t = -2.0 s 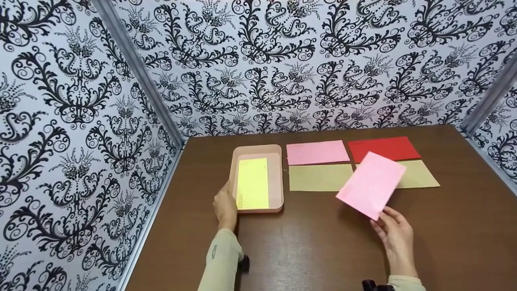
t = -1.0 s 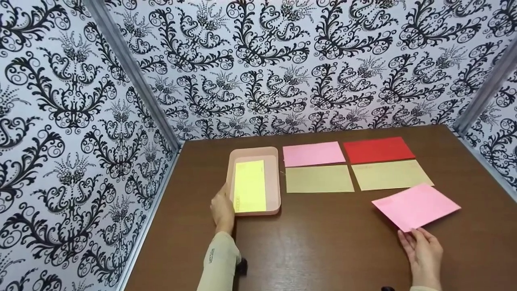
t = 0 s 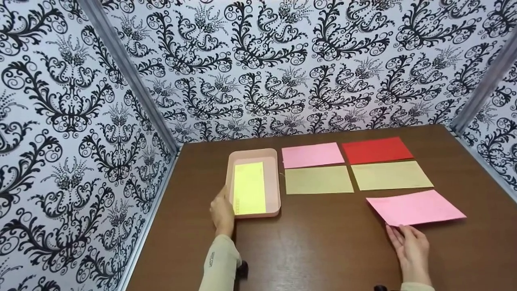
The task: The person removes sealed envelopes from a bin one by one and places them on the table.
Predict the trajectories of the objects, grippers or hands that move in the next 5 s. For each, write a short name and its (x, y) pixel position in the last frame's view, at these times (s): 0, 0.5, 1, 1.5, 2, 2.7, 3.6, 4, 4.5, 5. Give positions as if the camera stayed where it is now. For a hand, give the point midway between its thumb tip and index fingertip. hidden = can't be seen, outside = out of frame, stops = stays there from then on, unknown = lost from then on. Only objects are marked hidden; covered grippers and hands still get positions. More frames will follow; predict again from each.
right hand: (402, 226) (398, 222) (398, 221) (397, 224) (398, 227) (407, 223) (358, 219) (341, 209) (320, 202) (302, 198)

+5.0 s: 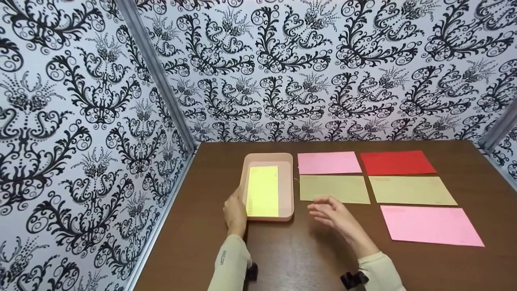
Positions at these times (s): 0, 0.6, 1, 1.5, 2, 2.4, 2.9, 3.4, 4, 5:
right hand: (316, 205) (300, 198) (292, 196) (285, 195) (280, 191) stops

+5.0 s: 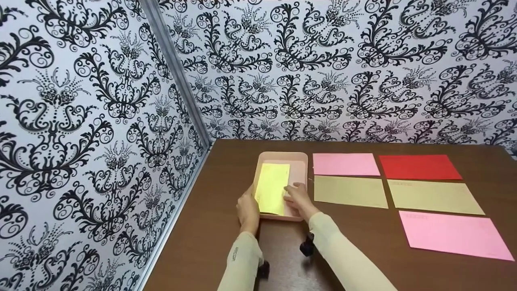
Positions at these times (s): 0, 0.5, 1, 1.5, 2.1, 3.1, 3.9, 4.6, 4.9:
right hand: (292, 188) (288, 188) (292, 187) (292, 188) (284, 196) (283, 196) (286, 194) stops

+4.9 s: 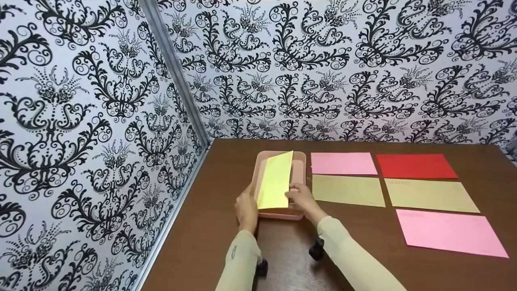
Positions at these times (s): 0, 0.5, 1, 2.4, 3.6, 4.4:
bright yellow envelope: (275, 181) (277, 182) (282, 184) (307, 192) (343, 216) (357, 226)
right hand: (288, 193) (290, 194) (296, 196) (318, 211) (339, 236) (343, 243)

